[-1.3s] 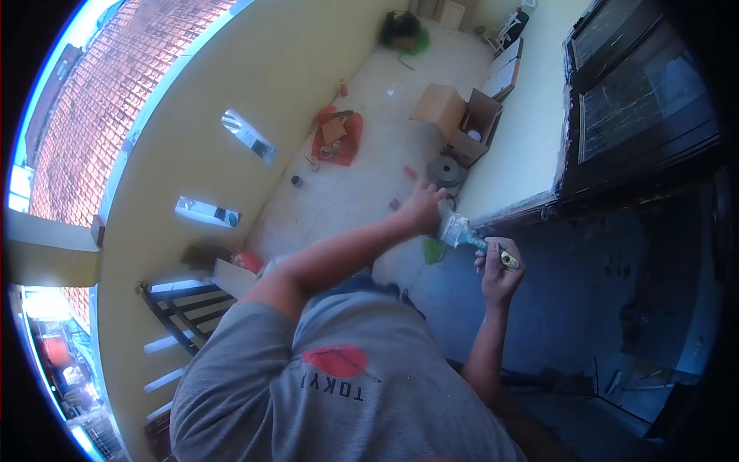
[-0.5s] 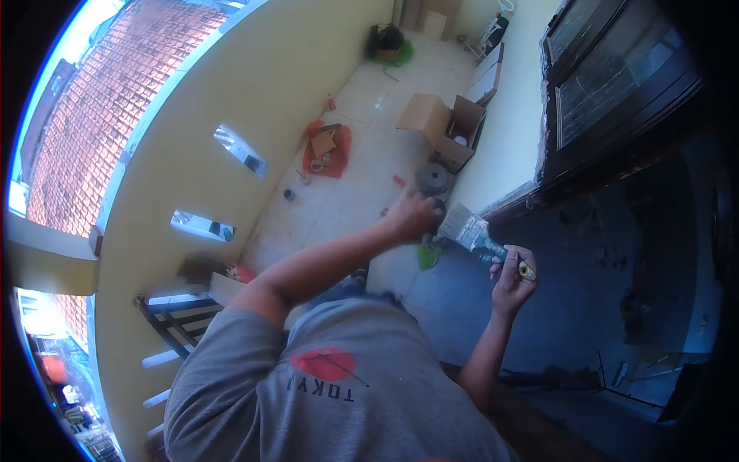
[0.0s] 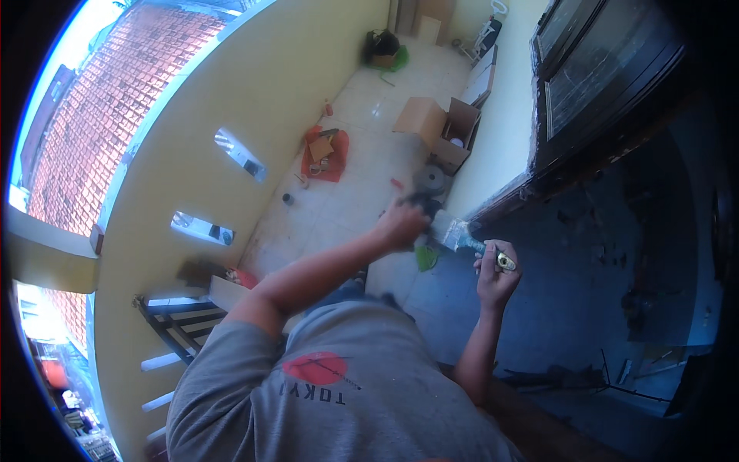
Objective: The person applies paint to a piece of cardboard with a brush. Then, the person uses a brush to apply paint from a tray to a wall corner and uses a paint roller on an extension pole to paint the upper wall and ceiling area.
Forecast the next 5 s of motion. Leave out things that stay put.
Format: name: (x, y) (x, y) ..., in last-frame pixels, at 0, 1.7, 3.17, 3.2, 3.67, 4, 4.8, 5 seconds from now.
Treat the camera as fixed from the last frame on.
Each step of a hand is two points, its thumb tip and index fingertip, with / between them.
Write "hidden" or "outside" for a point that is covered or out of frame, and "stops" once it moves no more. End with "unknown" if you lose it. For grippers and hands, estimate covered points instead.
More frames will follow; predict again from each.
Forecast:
paintbrush with green and yellow handle: (468, 240) (380, 242) (500, 346) (505, 350) (488, 384) (510, 384) (635, 292) (631, 281)
square piece of cardboard: (321, 148) (323, 149) (474, 269) (483, 276) (546, 255) (588, 231) (604, 244) (619, 244)
left hand: (415, 242)/(424, 221) (323, 158)/(317, 161) (443, 270)/(448, 264) (456, 278)/(461, 272) (528, 244)/(528, 240) (577, 228)/(576, 227) (598, 244)/(593, 243) (611, 247)/(609, 246)
right hand: (488, 242)/(483, 243) (385, 240)/(385, 244) (498, 349)/(499, 351) (507, 353)/(508, 355) (493, 379)/(492, 381) (516, 387)/(510, 391) (638, 294)/(635, 295) (633, 282)/(631, 284)

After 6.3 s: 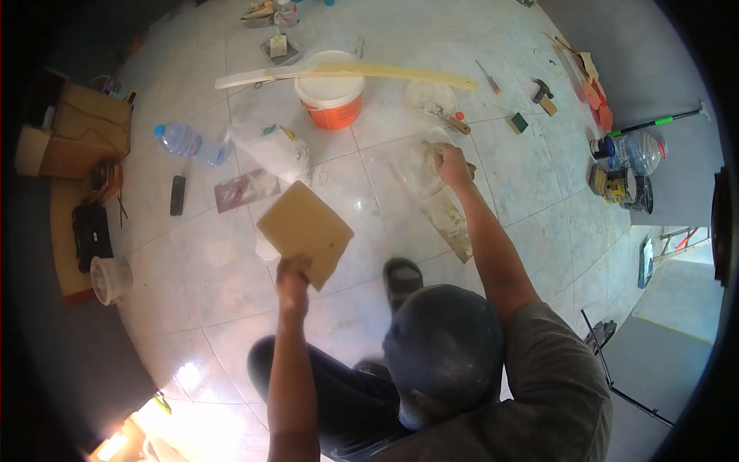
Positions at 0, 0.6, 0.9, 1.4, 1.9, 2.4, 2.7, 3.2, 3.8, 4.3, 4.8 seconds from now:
paintbrush with green and yellow handle: (438, 152) (438, 150) (426, 153) (350, 240) (305, 208) (321, 190) (325, 254) (325, 253) (326, 263) (304, 228) (293, 173)
square piece of cardboard: (305, 231) (305, 239) (316, 241) (308, 233) (298, 231) (299, 232) (287, 235) (290, 232) stops
left hand: (299, 259)/(300, 248) (298, 260)/(301, 250) (315, 258)/(314, 245) (292, 253)/(299, 237) (285, 258)/(290, 236) (286, 258)/(290, 237) (280, 265)/(281, 242) (281, 257)/(284, 234) (280, 260)/(287, 241) (283, 262)/(285, 236) (281, 263)/(279, 236)
right hand: (438, 149)/(437, 143) (434, 153)/(434, 147) (437, 151)/(436, 150) (371, 252)/(348, 239) (337, 224)/(318, 211) (336, 192)/(328, 179) (351, 260)/(334, 247) (349, 263)/(331, 256) (352, 273)/(328, 267) (342, 244)/(318, 237) (327, 191)/(306, 176)

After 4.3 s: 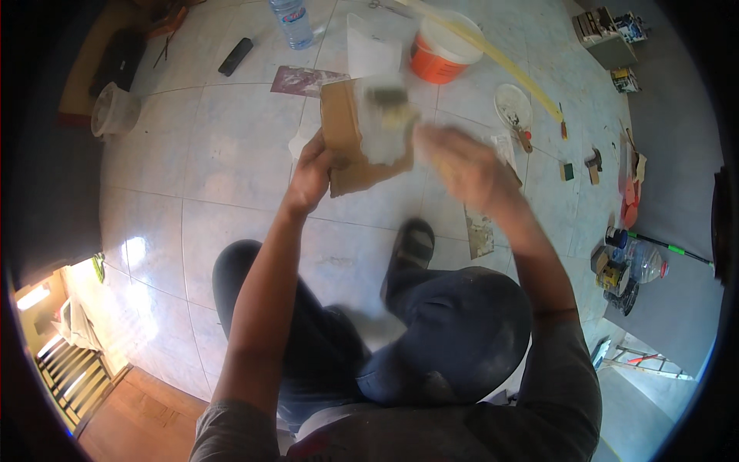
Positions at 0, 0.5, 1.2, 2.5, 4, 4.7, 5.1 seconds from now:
paintbrush with green and yellow handle: (410, 124) (444, 69) (413, 130) (425, 181) (396, 106) (406, 113) (446, 95)
square piece of cardboard: (367, 135) (367, 133) (368, 133) (354, 131) (352, 124) (364, 128) (365, 135)
left hand: (340, 154)/(354, 132) (338, 154)/(349, 129) (339, 148)/(351, 128) (324, 141)/(337, 126) (326, 147)/(338, 126) (332, 143)/(344, 129) (340, 151)/(350, 128)
right hand: (435, 160)/(421, 139) (463, 103)/(456, 78) (445, 155)/(435, 127) (441, 192)/(432, 178) (416, 132)/(411, 115) (428, 112)/(426, 107) (462, 90)/(460, 89)

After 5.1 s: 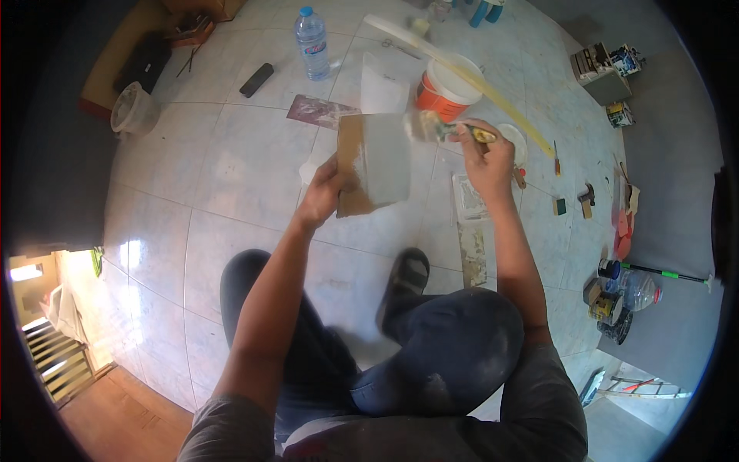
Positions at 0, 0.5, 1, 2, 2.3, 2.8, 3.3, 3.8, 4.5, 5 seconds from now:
paintbrush with green and yellow handle: (446, 131) (412, 142) (433, 143) (416, 141) (414, 178) (410, 189) (390, 193) (446, 164) (391, 159) (409, 148)
square piece of cardboard: (373, 163) (380, 168) (380, 169) (375, 159) (370, 159) (361, 155) (355, 145) stops
left hand: (350, 176)/(360, 156) (354, 182)/(363, 162) (357, 184)/(364, 170) (354, 176)/(358, 159) (351, 166)/(357, 158) (342, 164)/(349, 160) (337, 156)/(343, 146) (329, 147)/(335, 138) (337, 151)/(344, 142) (334, 151)/(343, 144)
right hand: (459, 126)/(458, 125) (439, 137)/(434, 136) (454, 146)/(451, 144) (430, 150)/(427, 146) (429, 171)/(426, 167) (423, 180)/(420, 179) (409, 198)/(405, 192) (455, 164)/(452, 161) (406, 183)/(409, 166) (441, 149)/(432, 148)

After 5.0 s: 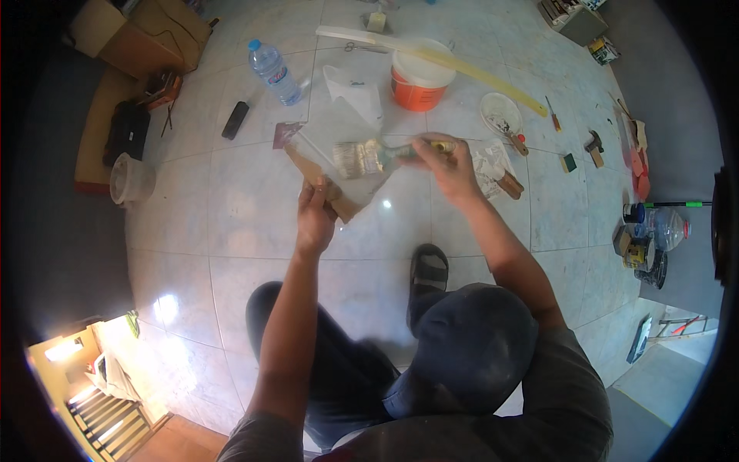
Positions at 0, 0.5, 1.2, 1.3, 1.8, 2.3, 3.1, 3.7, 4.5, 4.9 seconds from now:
paintbrush with green and yellow handle: (389, 154) (517, 169) (488, 179) (489, 174) (476, 170) (464, 192) (462, 211) (459, 224) (455, 222) (469, 243)
square piece of cardboard: (335, 164) (317, 164) (327, 170) (331, 172) (340, 174) (352, 178) (366, 178) (356, 171) stops
shallow plastic paint tray: (486, 170) (486, 170) (486, 170) (486, 170) (470, 185) (468, 192) (464, 222) (467, 220) (463, 218) (460, 222)
scraper with wooden handle: (508, 184) (508, 184) hidden hidden hidden (498, 201) (492, 214) stops
left hand: (318, 176)/(327, 165) (300, 184)/(303, 172) (309, 187)/(311, 180) (314, 186)/(315, 179) (324, 188)/(322, 178) (335, 191)/(338, 183) (343, 188)/(352, 178) (333, 186)/(339, 174) (335, 188)/(336, 172) (330, 187)/(333, 172)
right hand: (421, 146)/(413, 146) (520, 168)/(521, 167) (489, 180)/(490, 182) (493, 170)/(494, 171) (478, 173)/(476, 168) (464, 195)/(461, 188) (462, 215)/(460, 209) (452, 231)/(450, 227) (453, 223)/(454, 221) (472, 241)/(473, 235)

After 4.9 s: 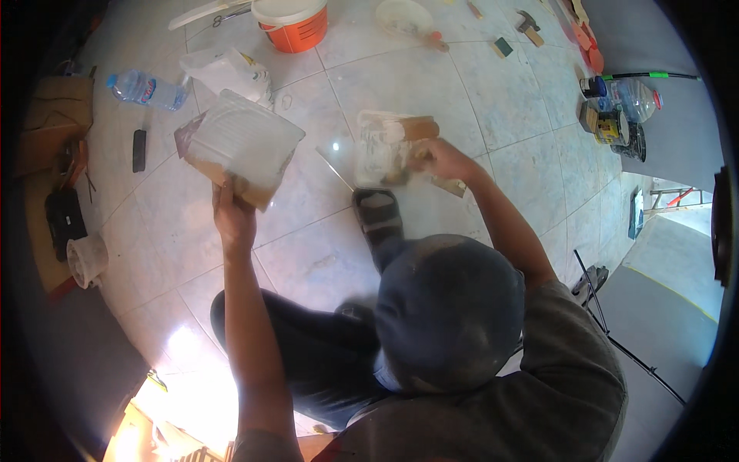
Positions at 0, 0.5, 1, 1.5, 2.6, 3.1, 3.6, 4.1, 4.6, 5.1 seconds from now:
paintbrush with green and yellow handle: (409, 165) (413, 143) (282, 108) (274, 119) (286, 102) (279, 126) (292, 114) (303, 103) (301, 109) (306, 122)
square piece of cardboard: (244, 150) (248, 149) (271, 145) (272, 147) (287, 153) (294, 158) (289, 162) (283, 161) (268, 162) (247, 155)
shallow plastic paint tray: (388, 147) (394, 153) (375, 172) stops
scraper with wooden handle: (417, 128) (428, 148) (424, 148) stops
left hand: (224, 178)/(224, 158) (230, 175)/(237, 162) (242, 170)/(255, 156) (235, 169)/(251, 156) (256, 171)/(260, 157) (266, 177)/(266, 163) (276, 187)/(281, 173) (267, 184)/(269, 175) (258, 183)/(262, 183) (238, 183)/(243, 171)
right hand: (411, 162)/(410, 155) (422, 139)/(421, 142) (319, 132)/(303, 115) (295, 98)/(290, 92) (306, 85)/(308, 85) (303, 109)/(304, 107) (309, 105)/(308, 107) (313, 105)/(312, 103) (309, 105)/(309, 105) (322, 105)/(320, 106)

